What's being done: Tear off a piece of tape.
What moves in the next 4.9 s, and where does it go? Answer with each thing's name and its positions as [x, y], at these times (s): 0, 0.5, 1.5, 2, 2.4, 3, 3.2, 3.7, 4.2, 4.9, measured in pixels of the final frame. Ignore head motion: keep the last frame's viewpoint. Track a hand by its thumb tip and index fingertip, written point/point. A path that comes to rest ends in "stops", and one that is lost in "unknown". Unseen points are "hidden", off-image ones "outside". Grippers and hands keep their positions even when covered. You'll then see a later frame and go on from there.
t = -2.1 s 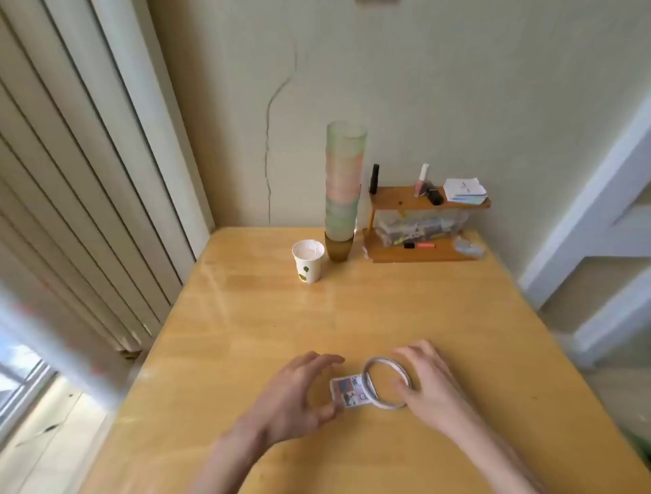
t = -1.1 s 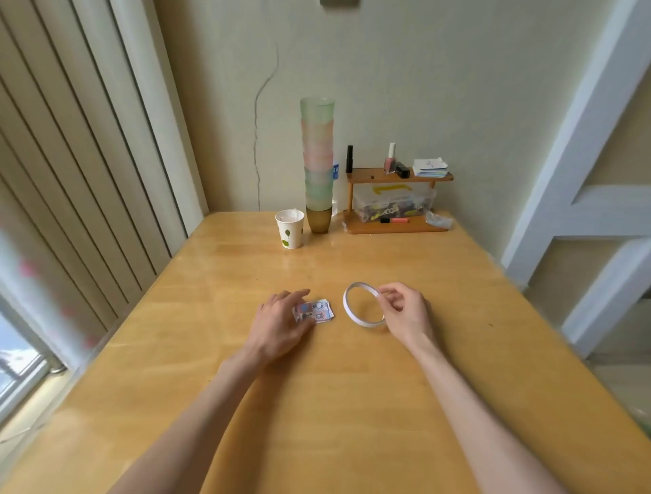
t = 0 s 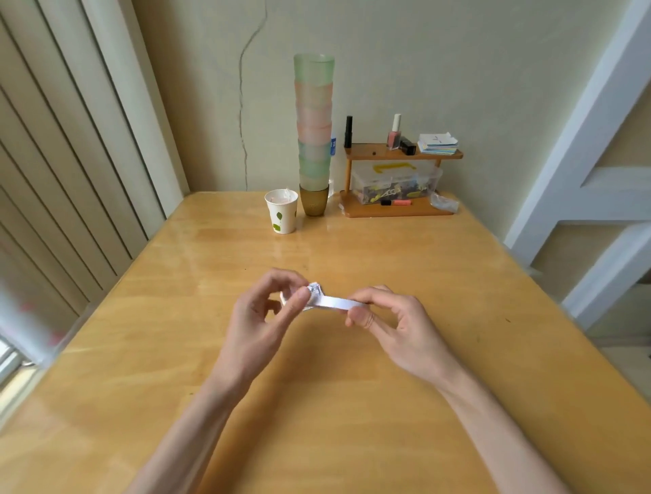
white tape roll: [328, 303] [328, 302] [318, 301] [327, 296] [335, 301] [313, 297] [319, 297] [319, 303] stops
left hand: [309, 290]/[308, 292] [335, 321]/[334, 322] [331, 315]/[338, 305] [326, 310]/[333, 303] [336, 314]/[316, 289] [338, 322]/[336, 326] [334, 318]/[343, 308] [331, 316]/[339, 318] [329, 314]/[341, 318] [329, 316]/[337, 326]
right hand: [349, 307]/[345, 319] [351, 299]/[351, 286] [338, 309]/[340, 308] [338, 307]/[343, 281] [357, 296]/[356, 295] [336, 314]/[336, 294] [340, 310]/[343, 293] [339, 310]/[342, 295] [338, 310]/[340, 294] [336, 312]/[337, 309]

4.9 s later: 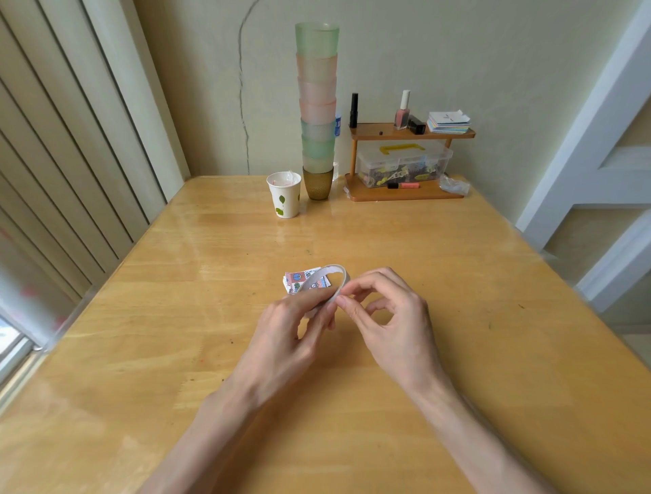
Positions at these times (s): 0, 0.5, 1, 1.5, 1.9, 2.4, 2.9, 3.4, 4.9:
white tape roll: [322, 289] [324, 288] [322, 289] [321, 291] [322, 290] [324, 292] [325, 296] [325, 301] [303, 299]
small piece of tape: hidden hidden hidden hidden hidden hidden hidden [349, 256] [358, 288]
left hand: [334, 301]/[341, 311] [334, 300]/[339, 314] [331, 299]/[334, 310] [333, 300]/[341, 308] [327, 292]/[329, 312] [331, 295]/[338, 308] [338, 290]/[349, 313] [318, 277]/[321, 307] [353, 299]/[352, 295]
right hand: [341, 297]/[342, 294] [342, 296]/[348, 288] [355, 290]/[353, 277] [344, 294]/[340, 291] [342, 297]/[338, 265] [342, 298]/[341, 292] [343, 294]/[343, 296] [346, 294]/[347, 258] [358, 293]/[359, 294]

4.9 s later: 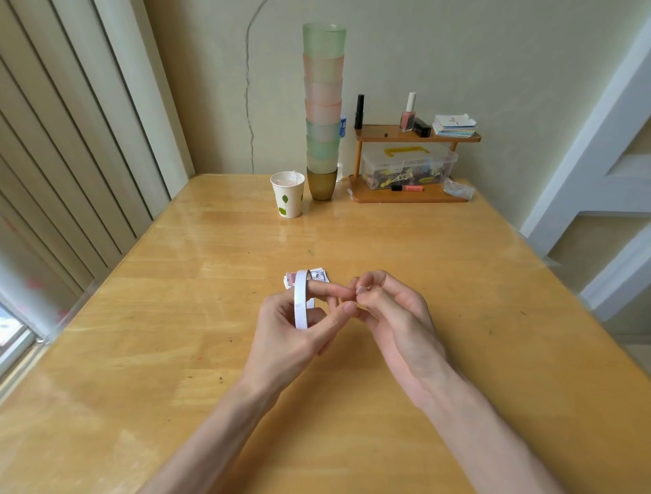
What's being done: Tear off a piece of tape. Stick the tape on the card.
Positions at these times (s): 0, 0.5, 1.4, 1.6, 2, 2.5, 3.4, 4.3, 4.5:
white tape roll: [302, 299] [291, 295] [287, 296] [296, 296] [307, 301] [303, 300] [304, 301] [294, 298] [294, 299]
small piece of tape: [358, 290] [343, 289] [333, 277] [344, 281] [349, 287] [348, 287] [354, 290] [346, 292] [346, 294]
left hand: [353, 302]/[352, 297] [335, 289]/[336, 293] [323, 281]/[331, 301] [319, 278]/[341, 297] [335, 288]/[341, 316] [335, 285]/[342, 312] [332, 287]/[348, 303] [323, 290]/[334, 301] [323, 291]/[333, 301]
right hand: [357, 295]/[359, 297] [360, 294]/[338, 292] [346, 294]/[350, 287] [359, 282]/[356, 283] [354, 292]/[355, 294] [354, 297]/[350, 295] [359, 293]/[359, 294] [349, 296]/[347, 291] [351, 296]/[352, 296]

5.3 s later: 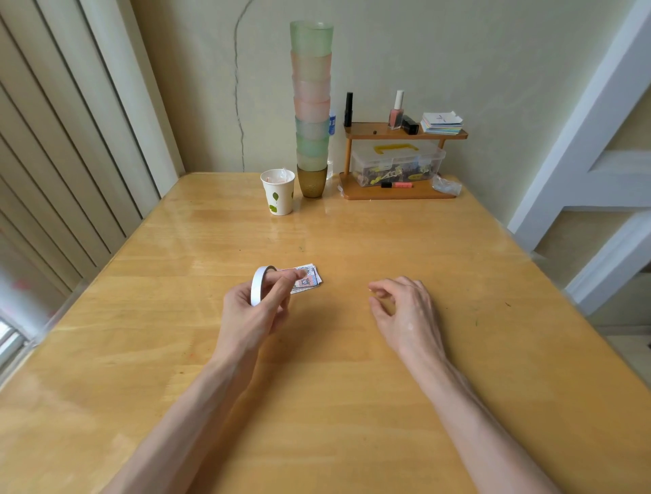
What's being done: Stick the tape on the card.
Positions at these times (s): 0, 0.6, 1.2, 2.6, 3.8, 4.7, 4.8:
white tape roll: [261, 286] [249, 283] [247, 282] [256, 282] [272, 289] stops
small piece of tape: [361, 291] [376, 294] [376, 295] hidden [319, 286] stops
pink cartoon-patterned card: [302, 277] [302, 277] [302, 277] [316, 324] stops
left hand: [291, 274]/[300, 286] [278, 270]/[288, 280] [275, 268]/[286, 279] [288, 277]/[292, 292] [301, 287]/[314, 292] [308, 290]/[320, 296] [307, 289]/[319, 295]
right hand: [375, 300]/[369, 288] [381, 298]/[375, 296] [368, 293]/[366, 275] [326, 318]/[325, 323] [323, 289]/[321, 290] stops

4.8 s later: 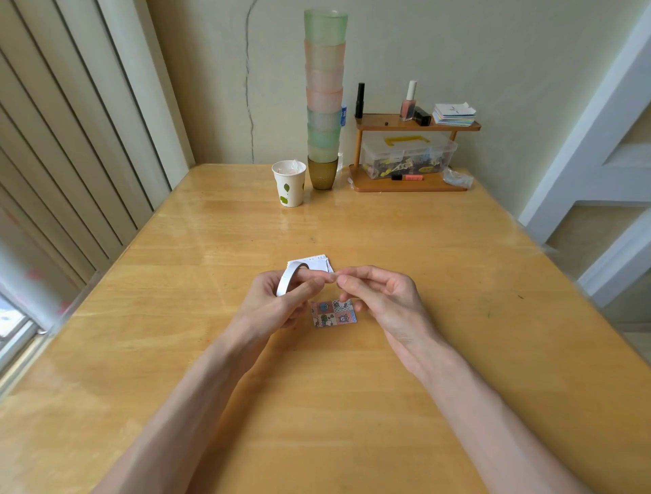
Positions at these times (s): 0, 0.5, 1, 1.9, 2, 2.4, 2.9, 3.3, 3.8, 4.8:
white tape roll: [291, 280] [291, 279] [291, 279] [272, 275] [273, 276] [285, 286] [290, 289] [296, 290] [304, 298] [301, 298]
small piece of tape: [336, 276] [336, 276] [338, 274] [331, 301] [331, 305] [334, 308] [332, 309] [332, 310] [332, 309] hidden
left hand: [322, 278]/[334, 284] [322, 278]/[334, 282] [322, 278]/[334, 278] [293, 276]/[303, 276] [295, 280]/[303, 278] [307, 304]/[309, 294] [319, 306]/[314, 298] [314, 311]/[322, 308] [322, 309]/[314, 312] [321, 311]/[325, 311]
right hand: [339, 279]/[336, 277] [341, 284]/[336, 280] [343, 276]/[342, 280] [328, 301]/[331, 296] [331, 302]/[335, 286] [333, 309]/[334, 292] [327, 310]/[332, 293] [328, 311]/[332, 292] [330, 310]/[334, 292] [347, 299]/[334, 295]

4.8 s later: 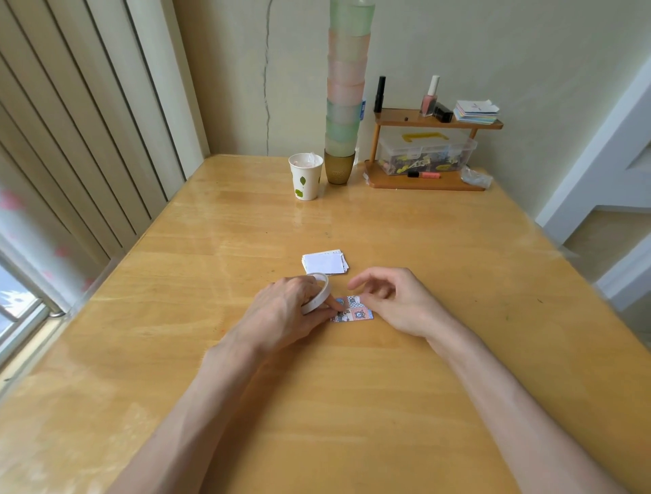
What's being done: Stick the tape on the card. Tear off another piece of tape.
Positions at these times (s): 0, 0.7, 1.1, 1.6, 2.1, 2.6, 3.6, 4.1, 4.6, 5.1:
white tape roll: [316, 292] [314, 292] [315, 292] [306, 284] [286, 277] [276, 269] [285, 272] [289, 275] [303, 284] [309, 285]
white-backed cartoon card: [324, 262] [324, 262] [324, 262] [324, 262] [323, 263] [323, 265] [351, 296] [350, 304] stops
left hand: [336, 306]/[340, 306] [334, 307]/[341, 306] [334, 307]/[342, 305] [336, 307]/[331, 304] [323, 297]/[309, 290] [304, 277]/[302, 278] [313, 270]/[309, 287] [314, 283]/[313, 286] [330, 300]/[325, 295] [337, 305]/[328, 304]
right hand: [362, 296]/[349, 291] [383, 299]/[349, 303] [385, 297]/[350, 295] [354, 309]/[347, 291] [327, 271]/[326, 253] [345, 264]/[343, 267] [356, 280]/[357, 281] [352, 285]/[353, 287] [352, 286]/[353, 290] [351, 289]/[353, 293]

